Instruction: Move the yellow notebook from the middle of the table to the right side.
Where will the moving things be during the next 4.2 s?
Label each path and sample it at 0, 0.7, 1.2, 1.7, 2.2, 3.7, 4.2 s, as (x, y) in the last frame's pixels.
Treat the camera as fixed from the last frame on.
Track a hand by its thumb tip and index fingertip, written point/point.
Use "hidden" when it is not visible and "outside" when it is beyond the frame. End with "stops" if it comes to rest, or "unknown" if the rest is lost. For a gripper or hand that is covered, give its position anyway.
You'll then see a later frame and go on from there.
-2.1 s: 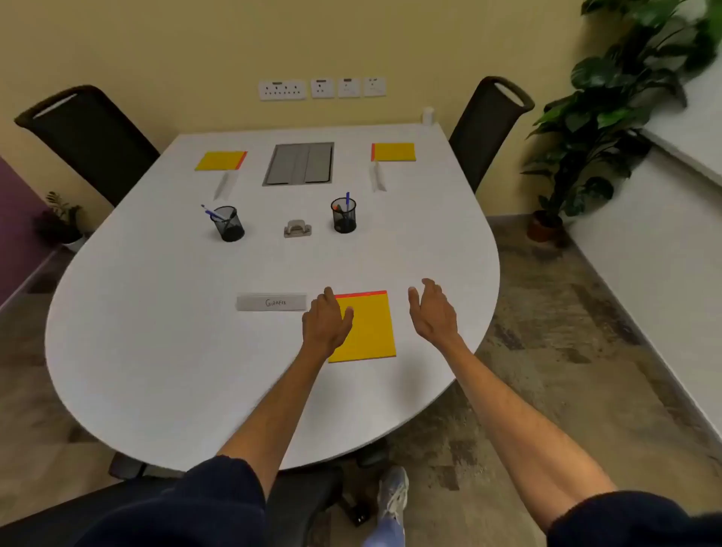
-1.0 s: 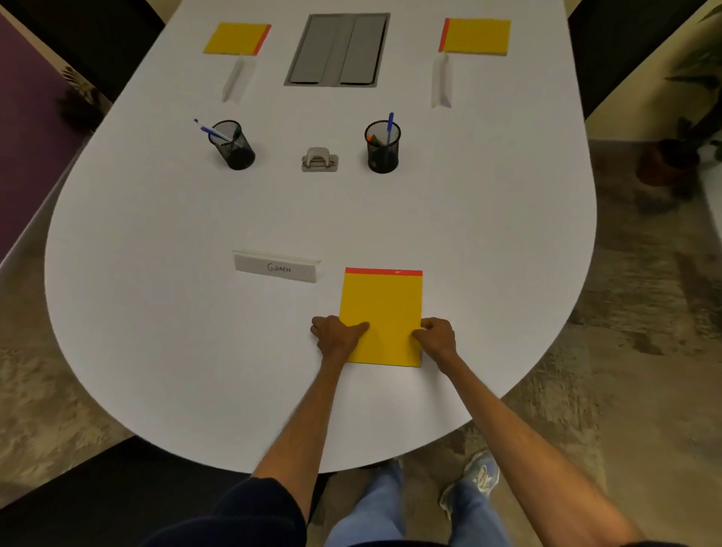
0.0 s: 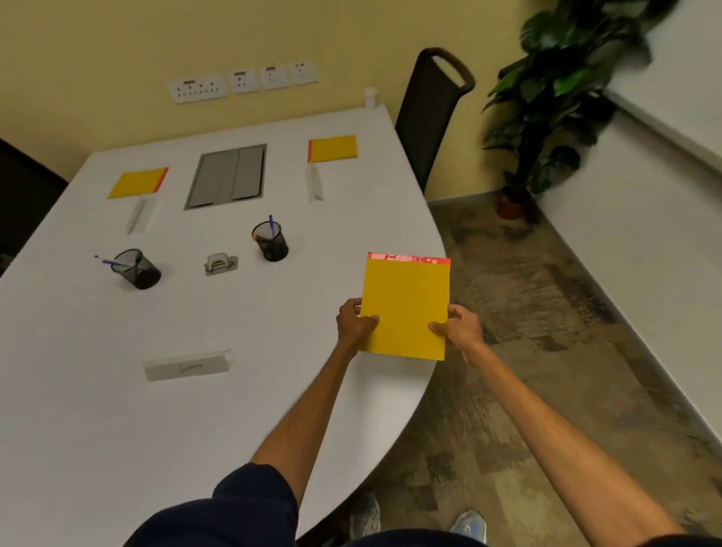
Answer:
yellow notebook with red binding: (405, 306) (540, 251) (551, 170) (559, 92) (549, 26) (354, 37) (338, 73)
left hand: (377, 318)/(362, 304) (509, 261)/(493, 251) (525, 181)/(513, 176) (538, 105)/(528, 100) (532, 42)/(520, 39) (359, 43)/(349, 49) (349, 77)/(340, 82)
right hand: (431, 325)/(439, 314) (567, 265)/(568, 266) (575, 177)/(577, 178) (580, 99)/(584, 98) (567, 30)/(577, 27) (365, 34)/(364, 27) (350, 68)/(338, 62)

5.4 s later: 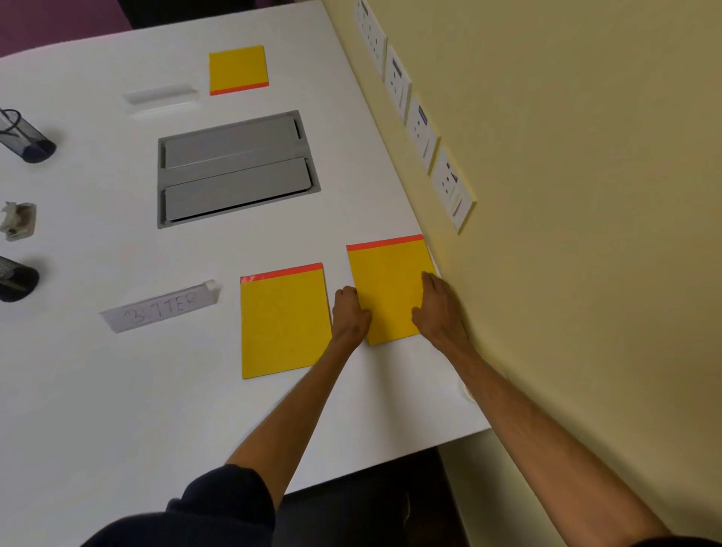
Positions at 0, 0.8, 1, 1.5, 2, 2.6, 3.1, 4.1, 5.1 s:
yellow notebook with red binding: (285, 320) (285, 320) (285, 320) (285, 320) (285, 319) (288, 326) (281, 324) (340, 293) (401, 290)
left hand: (366, 313)/(357, 300) (372, 315)/(359, 301) (350, 309)/(344, 296) (269, 320)/(270, 306) (240, 346)/(236, 335) (244, 351)/(234, 341) (239, 350)/(235, 338) (302, 322)/(290, 309) (382, 312)/(362, 312)
right hand: (416, 309)/(429, 274) (402, 312)/(411, 285) (388, 310)/(394, 288) (326, 317)/(323, 297) (316, 332)/(326, 308) (318, 337)/(334, 318) (312, 330)/(327, 310) (369, 296)/(391, 277) (414, 307)/(414, 276)

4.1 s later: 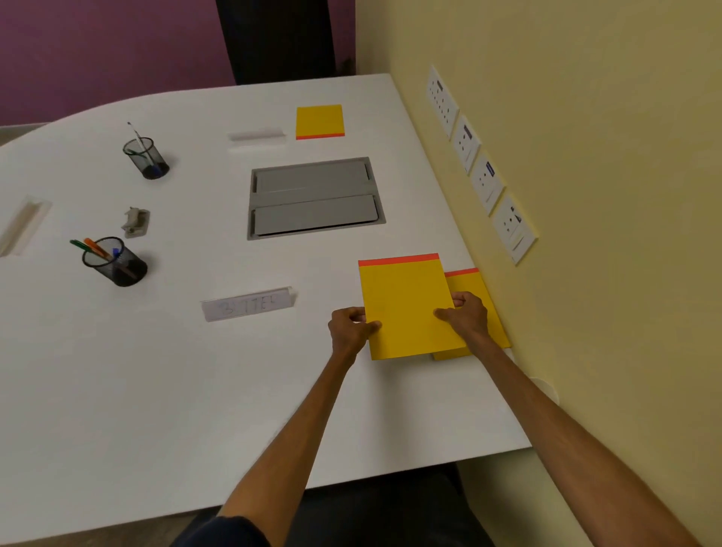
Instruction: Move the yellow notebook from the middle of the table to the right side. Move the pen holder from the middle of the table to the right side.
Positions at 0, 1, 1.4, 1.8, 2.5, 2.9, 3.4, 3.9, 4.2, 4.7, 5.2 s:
yellow notebook with red binding: (407, 306) (456, 311) (458, 310) (460, 309) (452, 308) stops
left hand: (380, 323)/(367, 313) (438, 329)/(418, 328) (440, 336)/(425, 326) (426, 331)/(413, 307) (281, 325)/(269, 305) (82, 415)/(92, 399) outside outside outside (16, 314)/(25, 308) (66, 281)/(67, 256)
right hand: (435, 310)/(452, 297) (466, 328)/(467, 301) (470, 327)/(469, 301) (448, 319)/(449, 301) (328, 299)/(326, 285) (176, 373)/(184, 349) outside/(2, 427) outside (27, 336)/(43, 322) (90, 298)/(108, 284) (95, 274)/(125, 252)

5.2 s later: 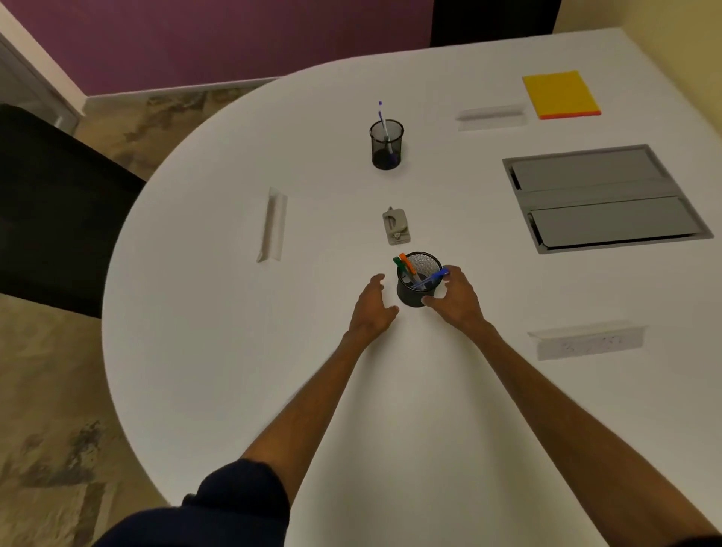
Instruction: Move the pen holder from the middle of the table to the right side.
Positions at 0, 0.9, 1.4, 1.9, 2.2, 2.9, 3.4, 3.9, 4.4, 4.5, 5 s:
black mesh pen holder with colored pens: (419, 280) (461, 298) (616, 388) outside outside outside outside outside outside outside outside
left hand: (398, 311)/(381, 277) (463, 319)/(447, 280) (625, 422)/(604, 346) outside outside outside outside outside outside outside outside
right hand: (423, 301)/(443, 274) (451, 320)/(480, 283) (604, 418)/(657, 372) outside outside outside outside outside outside outside outside

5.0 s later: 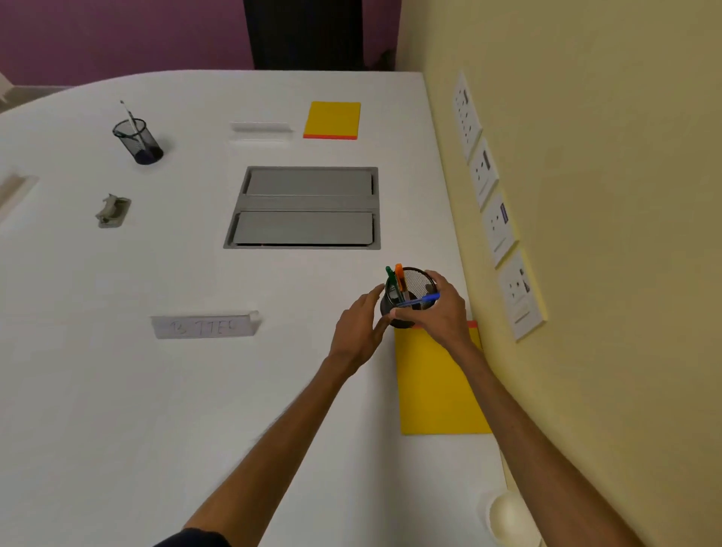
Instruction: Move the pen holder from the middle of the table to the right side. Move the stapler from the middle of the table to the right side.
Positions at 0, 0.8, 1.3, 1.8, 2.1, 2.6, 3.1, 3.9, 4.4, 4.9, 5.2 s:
black mesh pen holder with colored pens: (408, 298) (428, 227) stops
left hand: (395, 311)/(380, 283) (379, 288)/(363, 263) (379, 288)/(364, 263) (381, 293)/(362, 266) (370, 320)/(355, 294) (306, 366)/(294, 346) (150, 444)/(137, 407) outside outside outside outside
right hand: (393, 310)/(426, 275) (410, 224)/(448, 208) (413, 222)/(454, 210) (411, 237)/(460, 234) (408, 267)/(437, 262) (346, 315)/(357, 310) (202, 407)/(228, 388) outside outside outside outside

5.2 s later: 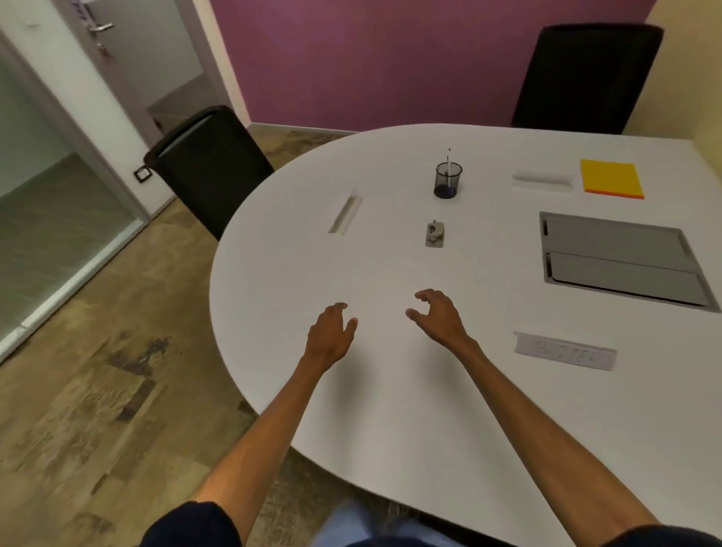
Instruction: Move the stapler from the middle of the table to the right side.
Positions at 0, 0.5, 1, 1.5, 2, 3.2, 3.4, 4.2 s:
small gray stapler: (434, 233) (434, 233) (434, 233) (434, 232) (423, 242) (535, 417) (615, 541) outside
left hand: (353, 319)/(344, 306) (380, 267)/(377, 256) (402, 229)/(407, 222) (420, 231)/(432, 220) (413, 245)/(423, 224) (494, 422)/(522, 399) (559, 542)/(601, 511) outside
right hand: (408, 313)/(417, 299) (427, 269)/(437, 263) (431, 237)/(442, 233) (424, 235)/(441, 234) (420, 250)/(429, 244) (499, 436)/(544, 410) outside/(636, 544) outside

